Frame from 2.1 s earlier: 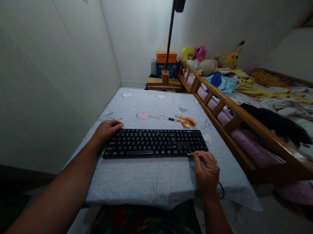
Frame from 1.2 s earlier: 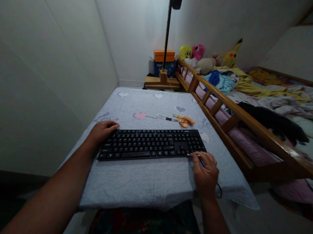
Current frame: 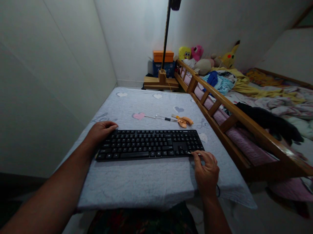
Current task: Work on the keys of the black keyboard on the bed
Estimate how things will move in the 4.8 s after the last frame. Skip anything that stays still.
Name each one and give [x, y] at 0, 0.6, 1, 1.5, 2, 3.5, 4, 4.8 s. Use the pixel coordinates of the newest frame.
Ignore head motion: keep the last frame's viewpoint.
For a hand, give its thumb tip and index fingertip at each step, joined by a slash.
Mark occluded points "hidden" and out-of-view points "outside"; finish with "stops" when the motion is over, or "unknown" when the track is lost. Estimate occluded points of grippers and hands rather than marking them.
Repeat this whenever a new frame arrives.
small dark-handled tool with metal tip: [193, 153] [193, 155] [189, 155] [185, 155] [182, 155] [183, 149] [183, 150] [184, 152]
right hand: [194, 154]/[193, 154] [192, 156]/[191, 157] [189, 156]/[187, 157] [184, 155]/[182, 157] [181, 156]/[179, 157] [183, 150]/[182, 151] [184, 151]/[182, 153] [185, 153]/[183, 154]

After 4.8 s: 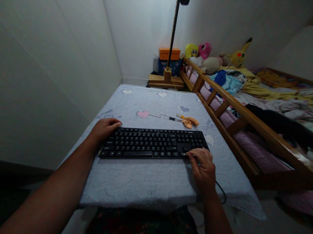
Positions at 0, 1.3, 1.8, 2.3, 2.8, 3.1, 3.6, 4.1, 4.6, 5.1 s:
small dark-handled tool with metal tip: [189, 154] [192, 151] [193, 151] [194, 152] [195, 154] [195, 154] [195, 152] [196, 151] [194, 145] [193, 145]
right hand: [190, 155]/[188, 156] [191, 152]/[189, 153] [192, 152]/[191, 153] [194, 152]/[192, 153] [195, 154]/[193, 156] [195, 153]/[193, 156] [195, 152]/[193, 154] [195, 151]/[193, 153] [194, 145]/[191, 146] [192, 144]/[189, 145]

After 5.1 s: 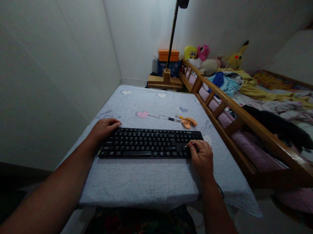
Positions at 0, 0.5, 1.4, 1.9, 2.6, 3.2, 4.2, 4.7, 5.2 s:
right hand: [191, 144]/[188, 145] [187, 144]/[185, 145] [187, 145]/[185, 146] [187, 147]/[185, 150] [188, 148]/[186, 151] [192, 147]/[190, 150] [192, 148]/[190, 150] [189, 148]/[187, 151] [193, 147]/[190, 150]

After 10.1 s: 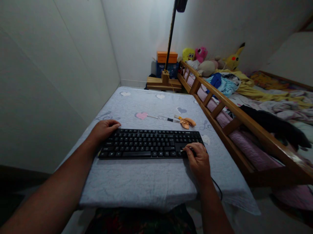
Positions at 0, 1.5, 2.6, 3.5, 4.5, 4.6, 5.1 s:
small dark-handled tool with metal tip: [187, 149] [189, 149] [198, 146] [197, 148] [197, 148] [197, 148] [204, 149]
right hand: [187, 148]/[185, 151] [190, 148]/[187, 151] [198, 146]/[196, 146] [197, 148]/[195, 151] [198, 148]/[195, 150] [198, 148]/[196, 150] [205, 148]/[203, 149]

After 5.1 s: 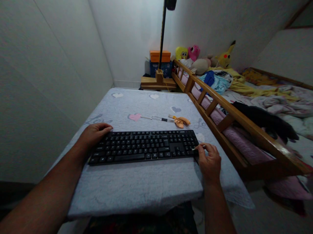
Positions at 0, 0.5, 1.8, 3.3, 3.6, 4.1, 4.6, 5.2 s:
small dark-handled tool with metal tip: [199, 148] [200, 149] [201, 152] [201, 154] [200, 154] [194, 153] [200, 152] [198, 153]
right hand: [200, 146]/[198, 148] [201, 148]/[199, 149] [201, 151]/[199, 152] [201, 152]/[199, 154] [199, 152]/[197, 154] [194, 153]/[193, 155] [201, 151]/[199, 152] [198, 152]/[196, 155]

